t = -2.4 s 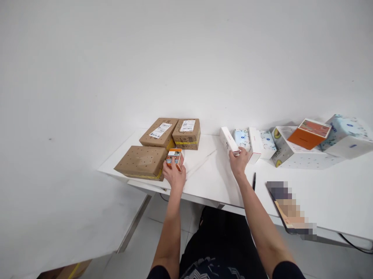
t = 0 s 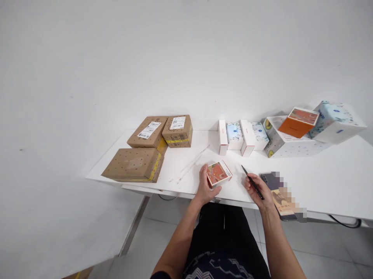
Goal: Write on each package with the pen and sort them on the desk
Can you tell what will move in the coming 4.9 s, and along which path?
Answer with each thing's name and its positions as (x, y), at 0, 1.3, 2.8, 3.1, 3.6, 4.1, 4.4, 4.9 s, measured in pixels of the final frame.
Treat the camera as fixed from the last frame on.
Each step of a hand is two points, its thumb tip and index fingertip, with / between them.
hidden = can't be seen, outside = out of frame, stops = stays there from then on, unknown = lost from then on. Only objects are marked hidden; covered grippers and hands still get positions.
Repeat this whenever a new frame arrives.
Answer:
black pen: (252, 182) (255, 177) (260, 176) (249, 166) (227, 167) (226, 166) (229, 166) (242, 168)
left hand: (219, 186)/(206, 165) (215, 186)/(199, 167) (213, 179)/(205, 168) (211, 182)/(206, 173) (211, 182)/(212, 177) stops
right hand: (251, 177)/(249, 176) (251, 177)/(251, 174) (250, 172)/(249, 170) (234, 165)/(234, 166) (217, 170)/(216, 172) (215, 170)/(215, 172) (217, 169)/(217, 172) (239, 176)/(244, 182)

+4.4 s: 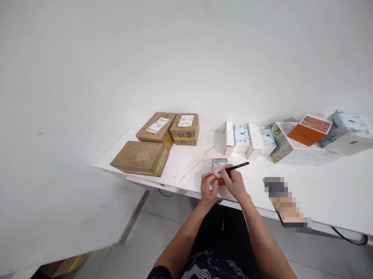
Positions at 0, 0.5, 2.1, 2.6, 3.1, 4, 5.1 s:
small orange box: (220, 170) (222, 171) hidden hidden (219, 163) (213, 144) (221, 136)
black pen: (235, 167) (247, 171) (235, 175) stops
smartphone with illustrated case: (285, 202) (285, 202) (226, 198) (225, 195) (231, 193) (290, 200) (290, 200)
small printed cardboard box with yellow tape: (185, 129) (185, 129) (185, 129) (185, 129) (185, 129) (185, 129) (192, 140)
right hand: (222, 169)/(222, 172) (243, 178)/(248, 185) (233, 189)/(216, 186) (232, 185)/(214, 181) (240, 185)/(222, 181) (255, 185)/(257, 180) (236, 183)/(235, 177)

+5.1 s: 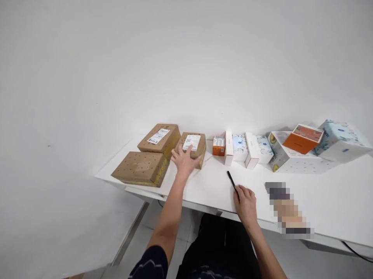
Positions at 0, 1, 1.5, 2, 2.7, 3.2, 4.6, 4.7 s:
black pen: (233, 184) (231, 184) (240, 185) (247, 187) (252, 188) (284, 197) (264, 199) (269, 212)
small printed cardboard box with yellow tape: (191, 150) (207, 176) (210, 176) (224, 187) (224, 185) (226, 184) (223, 183) (221, 185)
left hand: (200, 156)/(191, 146) (183, 182)/(182, 172) (193, 176)/(193, 168) (209, 210)/(202, 193) (199, 200)/(204, 189) (225, 202)/(229, 194) (212, 198)/(205, 182) (207, 205)/(200, 193)
right hand: (235, 192)/(235, 186) (238, 193)/(236, 182) (239, 193)/(241, 191) (239, 189)/(237, 186) (243, 188)/(239, 186) (285, 189)/(273, 187) (251, 178)/(248, 171) (257, 189)/(256, 184)

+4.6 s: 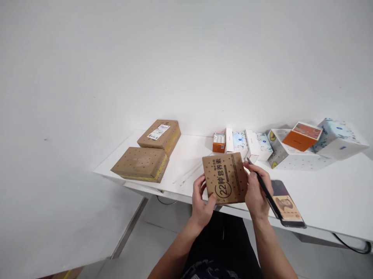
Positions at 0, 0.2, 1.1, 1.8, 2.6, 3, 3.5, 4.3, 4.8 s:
black pen: hidden hidden (246, 164) (235, 159) (257, 182) (250, 180) stops
smartphone with illustrated case: (286, 204) (286, 204) (286, 204) (286, 204) (286, 204) (286, 204) (284, 199) (248, 206) (237, 195)
small printed cardboard box with yellow tape: (224, 178) (222, 180) (224, 181) (223, 180) (226, 182) (226, 182) (227, 182) (222, 176) (213, 172)
left hand: (213, 192)/(206, 177) (208, 199)/(201, 187) (219, 193)/(224, 191) (219, 193)/(223, 190) (219, 193)/(223, 191) (219, 193)/(223, 191) (218, 192)/(223, 191) (220, 194)/(223, 191) (220, 204)/(220, 194)
right hand: (252, 173)/(249, 167) (258, 183)/(256, 178) (238, 170)/(235, 175) (236, 170)/(233, 175) (253, 185)/(258, 191) (259, 187)/(265, 183) (272, 194)/(283, 192) (258, 192)/(233, 190) (244, 184)/(221, 185)

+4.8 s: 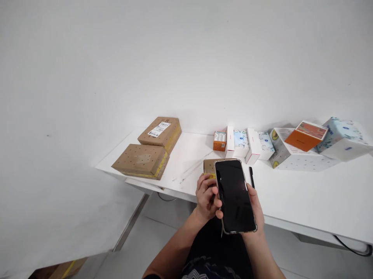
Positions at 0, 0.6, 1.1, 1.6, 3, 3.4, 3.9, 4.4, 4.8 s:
slim white box: (230, 141) (230, 141) (230, 141) (230, 141) (222, 131) (200, 130) (198, 137) stops
small orange box: (219, 140) (219, 140) (219, 140) (219, 140) (210, 137) (189, 135) stops
smartphone with illustrated case: (235, 195) (236, 196) (235, 196) (300, 195) (299, 211) stops
small printed cardboard box with yellow tape: (212, 170) (212, 170) (211, 170) (229, 181) (237, 174) (231, 158) (232, 136) stops
long dotted cardboard box with yellow tape: (141, 160) (141, 160) (141, 160) (141, 160) (141, 160) (141, 160) (141, 160) (176, 178) (223, 174)
blue and white tissue pack: (241, 142) (241, 142) (241, 142) (241, 142) (232, 138) (209, 136) stops
left hand: (219, 204)/(219, 194) (220, 204)/(220, 192) (219, 203)/(220, 192) (220, 189)/(225, 188) (228, 147)/(237, 145) (205, 143)/(213, 140) (160, 138)/(159, 135) (161, 174)/(153, 167) (201, 173)/(198, 162)
right hand: (244, 184)/(220, 184) (243, 184)/(220, 183) (244, 183)/(219, 181) (290, 199)/(299, 193) (233, 191)/(229, 169) (229, 168)/(227, 151) (233, 141)/(231, 132) (192, 190)/(196, 171) (258, 184)/(251, 180)

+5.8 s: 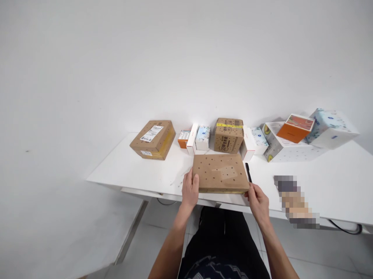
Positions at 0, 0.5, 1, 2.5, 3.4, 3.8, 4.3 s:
black pen: (248, 174) hidden hidden (272, 184) (243, 178) stops
long dotted cardboard box with yellow tape: (220, 173) (223, 178) (223, 176) (236, 186) (239, 184) stops
left hand: (196, 174)/(194, 166) (193, 190)/(192, 183) (195, 179)/(192, 170) (224, 191)/(224, 194) (229, 190)/(230, 198) stops
right hand: (249, 186)/(245, 186) (250, 190)/(247, 188) (250, 181)/(250, 180) (268, 170)/(257, 171) (231, 174)/(231, 177) stops

